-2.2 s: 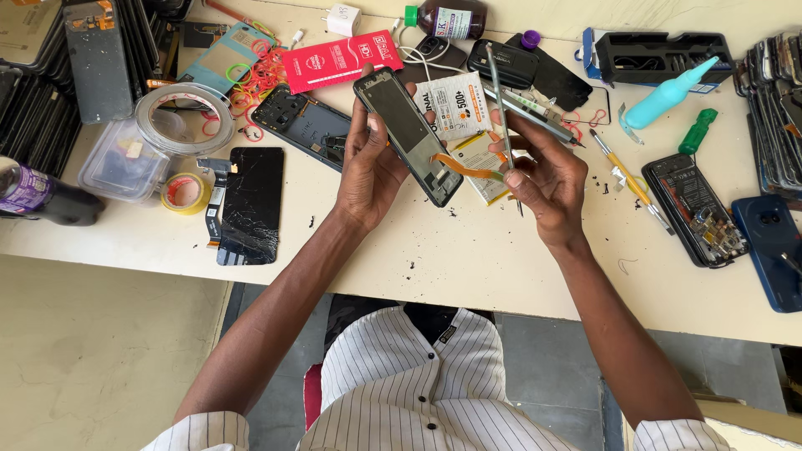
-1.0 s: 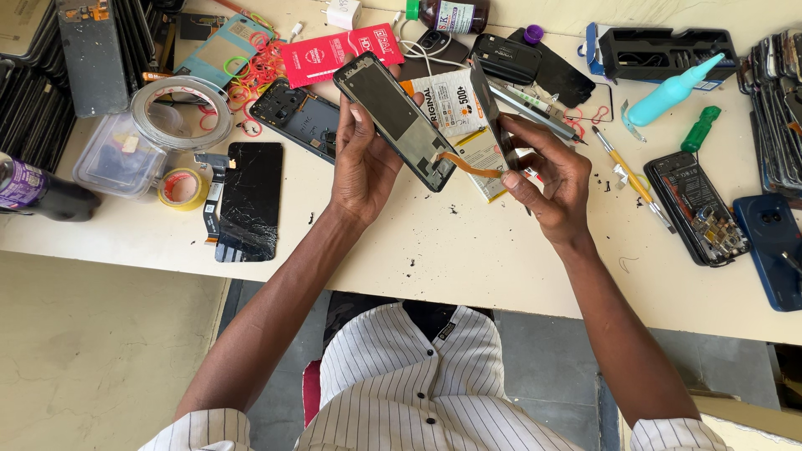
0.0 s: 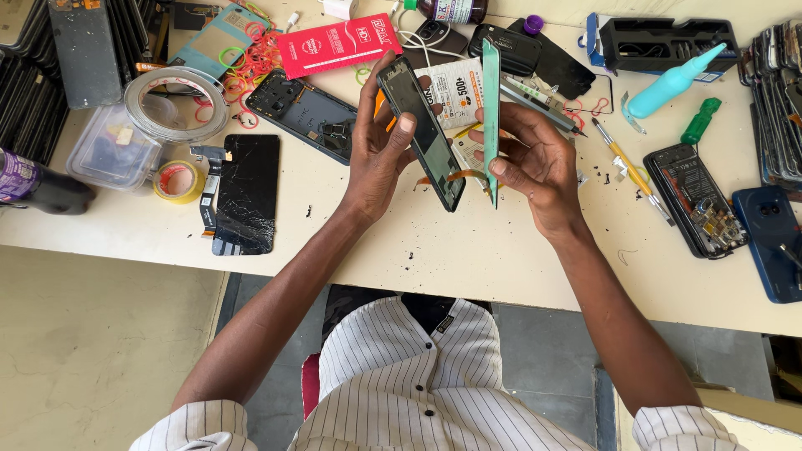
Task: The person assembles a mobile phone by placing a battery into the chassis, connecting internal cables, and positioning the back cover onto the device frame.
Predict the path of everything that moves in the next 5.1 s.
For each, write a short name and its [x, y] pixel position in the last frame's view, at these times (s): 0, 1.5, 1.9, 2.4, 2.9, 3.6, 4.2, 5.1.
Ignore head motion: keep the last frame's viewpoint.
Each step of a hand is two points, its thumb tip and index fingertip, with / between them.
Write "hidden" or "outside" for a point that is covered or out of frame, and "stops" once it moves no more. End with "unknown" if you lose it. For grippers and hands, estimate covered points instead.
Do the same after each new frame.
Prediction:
black phone chassis with exposed circuit board: [420, 133] [435, 141] [437, 142] [437, 143] [437, 143] [436, 145] [436, 147] [460, 158]
replacement phone screen with orange flex cable: [491, 123] [454, 133] [448, 135] [447, 139] [445, 139] [443, 142] [443, 147] [460, 163]
left hand: [410, 123]/[382, 62] [436, 130]/[400, 62] [439, 129]/[404, 63] [440, 128]/[406, 64] [440, 131]/[405, 66] [440, 130]/[409, 68] [442, 134]/[413, 68] [462, 137]/[480, 88]
right hand: [492, 164]/[497, 108] [454, 176]/[463, 125] [450, 176]/[459, 126] [449, 176]/[459, 124] [446, 178]/[456, 125] [442, 184]/[453, 130] [441, 189]/[448, 133] [479, 139]/[496, 103]

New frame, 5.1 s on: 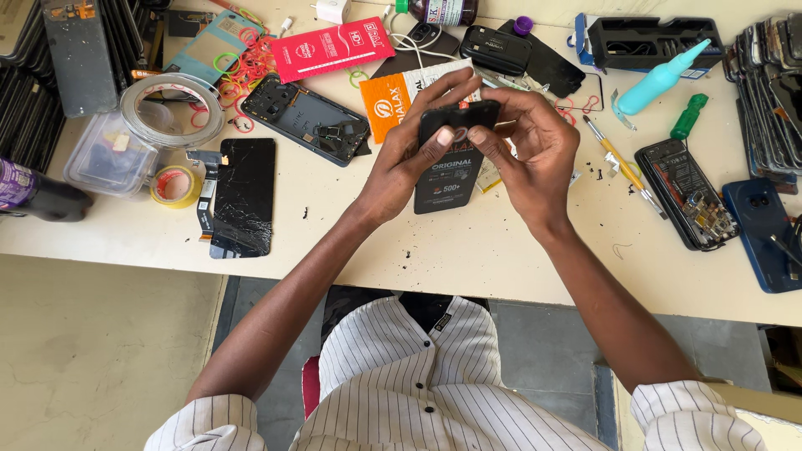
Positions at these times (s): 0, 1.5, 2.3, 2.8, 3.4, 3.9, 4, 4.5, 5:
black phone chassis with exposed circuit board: [454, 153] [453, 146] [452, 148] [453, 148] [440, 134] [449, 131] [450, 128] [450, 138] [446, 135]
replacement phone screen with orange flex cable: [454, 158] [451, 155] [449, 159] [452, 157] [440, 140] [449, 136] [450, 135] [450, 144] [446, 143]
left hand: [455, 131]/[472, 84] [447, 134]/[445, 111] [448, 142]/[448, 120] [451, 142]/[450, 119] [435, 129]/[419, 120] [431, 134]/[417, 121] [424, 133]/[408, 120] [436, 155]/[423, 117] [428, 144]/[423, 128]
right hand: [472, 134]/[488, 99] [462, 128]/[476, 114] [466, 138]/[479, 127] [466, 137]/[480, 126] [450, 132]/[465, 110] [439, 142]/[453, 105] [441, 152]/[457, 111] [463, 145]/[467, 120] [466, 139]/[481, 113]

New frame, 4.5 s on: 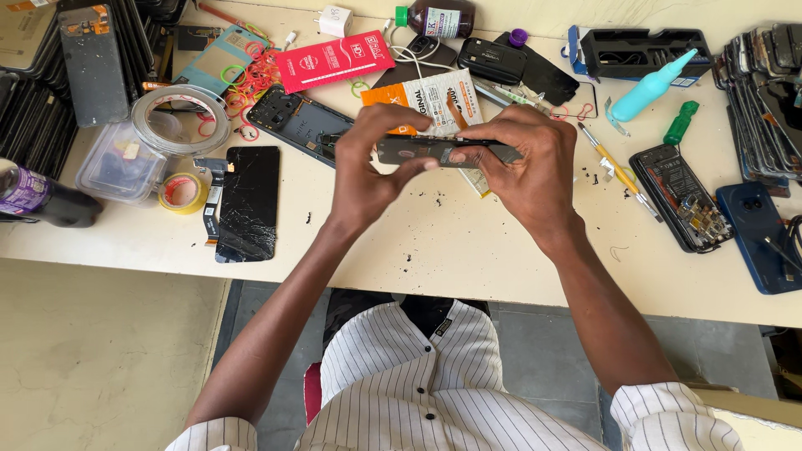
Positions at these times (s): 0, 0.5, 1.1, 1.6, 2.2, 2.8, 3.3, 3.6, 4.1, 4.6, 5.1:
black phone chassis with exposed circuit board: [446, 148] [442, 146] [449, 159] [454, 153] [459, 160] [457, 156] [455, 160] [449, 158] [445, 165] [444, 154] [433, 150]
replacement phone screen with orange flex cable: [446, 154] [442, 153] [452, 162] [456, 158] [461, 168] [455, 163] [454, 168] [447, 165] [445, 171] [444, 159] [431, 154]
left hand: [433, 164]/[419, 129] [425, 154]/[420, 139] [444, 165]/[447, 147] [445, 167]/[442, 150] [454, 179]/[443, 124] [455, 161]/[444, 161] [461, 158]/[455, 133] [452, 153]/[443, 137] [462, 165]/[447, 136] [450, 150]/[434, 136] [419, 140]/[403, 106]
right hand: [459, 155]/[462, 131] [461, 149]/[476, 124] [453, 167]/[460, 139] [453, 161]/[467, 121] [463, 153]/[473, 133] [454, 154]/[466, 116] [458, 147]/[468, 125] [457, 149]/[478, 113] [459, 149]/[473, 130] [439, 169]/[490, 102] [448, 151]/[460, 130]

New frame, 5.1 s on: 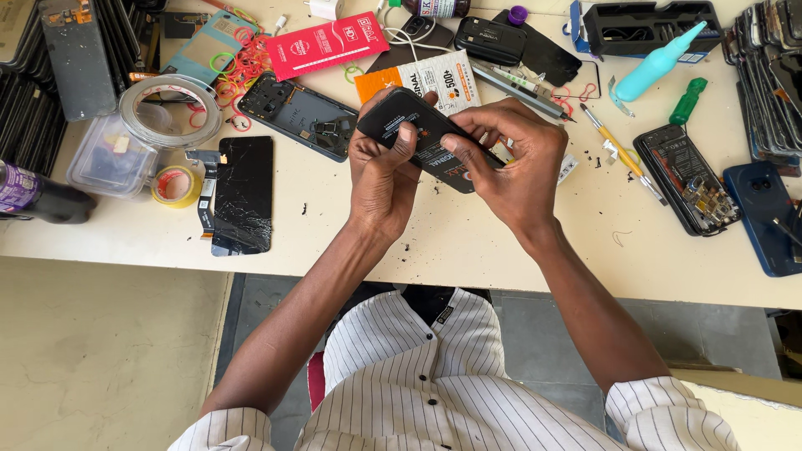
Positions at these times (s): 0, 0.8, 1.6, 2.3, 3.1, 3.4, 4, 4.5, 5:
black phone chassis with exposed circuit board: [429, 138] [436, 129] [448, 134] [453, 175] [453, 163] [458, 158] [455, 147] [461, 148] [465, 144]
replacement phone screen with orange flex cable: [427, 142] [435, 133] [448, 138] [454, 182] hidden hidden hidden hidden hidden
left hand: [414, 127]/[397, 92] [389, 126]/[385, 106] [407, 135]/[397, 101] [382, 101]/[461, 160] [434, 122]/[449, 111] [435, 125]/[453, 113] [426, 124]/[442, 109] [435, 128]/[452, 102] [440, 141]/[456, 107]
right hand: [444, 139]/[457, 116] [463, 136]/[480, 111] [494, 147]/[504, 132] [509, 156]/[517, 154] [464, 132]/[470, 112] [453, 140]/[457, 128] [463, 145]/[463, 134] [457, 133]/[457, 122] [461, 136]/[466, 125]

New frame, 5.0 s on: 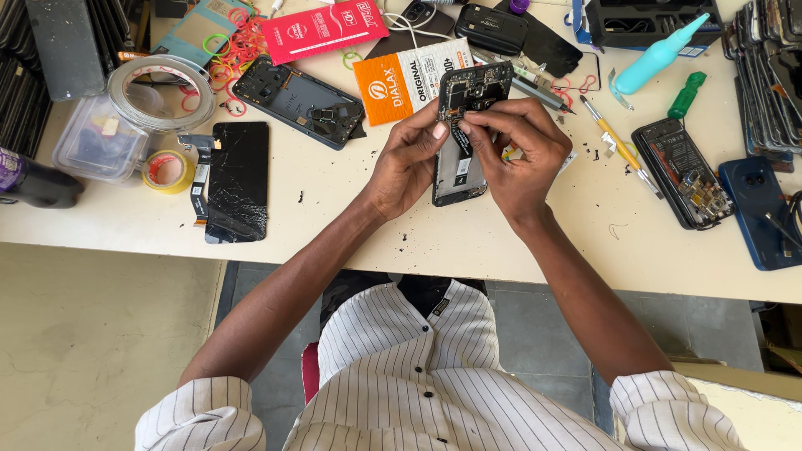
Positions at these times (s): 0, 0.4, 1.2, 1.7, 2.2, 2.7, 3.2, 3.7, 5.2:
black phone chassis with exposed circuit board: [467, 133] [472, 135] [477, 144] [473, 140] [471, 137] [461, 139] [451, 142] [450, 142] [444, 126]
left hand: [442, 129]/[459, 95] [447, 139]/[466, 101] [462, 150]/[474, 117] [463, 149]/[472, 105] [451, 127]/[466, 94] [443, 118]/[448, 88] [434, 115]/[448, 102] [438, 117]/[445, 97] [439, 129]/[416, 82]
right hand: [464, 124]/[470, 113] [471, 131]/[477, 120] [472, 141]/[527, 83] [469, 133]/[503, 85] [460, 121]/[493, 74] [457, 125]/[474, 60] [446, 129]/[466, 63] [445, 124]/[462, 64] [441, 152]/[466, 84]

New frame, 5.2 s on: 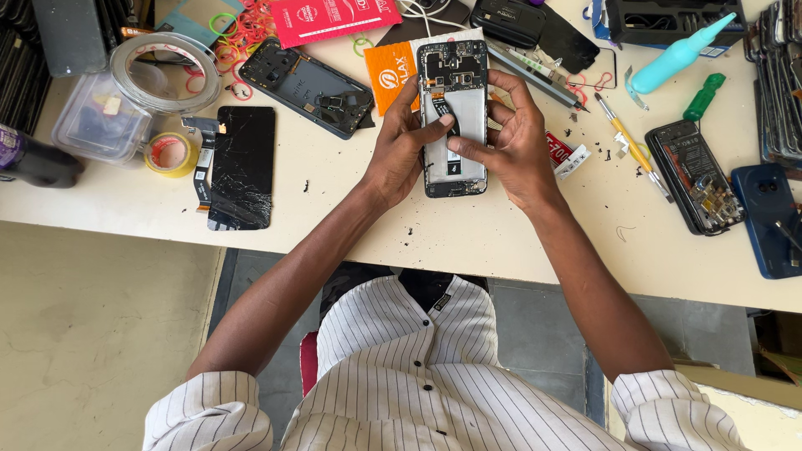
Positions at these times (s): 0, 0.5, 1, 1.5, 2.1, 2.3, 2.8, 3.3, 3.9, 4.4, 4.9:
black phone chassis with exposed circuit board: [454, 119] [453, 119] [454, 116] [458, 114] [458, 119] [457, 120] [454, 122] [461, 126] [477, 133] [434, 109] [425, 110]
left hand: [448, 122]/[426, 73] [450, 116]/[436, 69] [446, 113]/[424, 66] [454, 122]/[429, 68] [446, 114]/[432, 74] [441, 115]/[427, 76] [437, 112]/[438, 80] [443, 109]/[438, 78] [474, 152]/[447, 83] [435, 108]/[394, 70] [425, 109]/[391, 68]
right hand: [450, 146]/[479, 77] [450, 136]/[481, 77] [441, 149]/[482, 75] [456, 137]/[486, 80] [453, 128]/[481, 88] [450, 130]/[480, 89] [448, 133]/[475, 94] [451, 128]/[472, 101] [465, 125]/[473, 107] [530, 81]/[533, 73] [453, 160]/[459, 105]

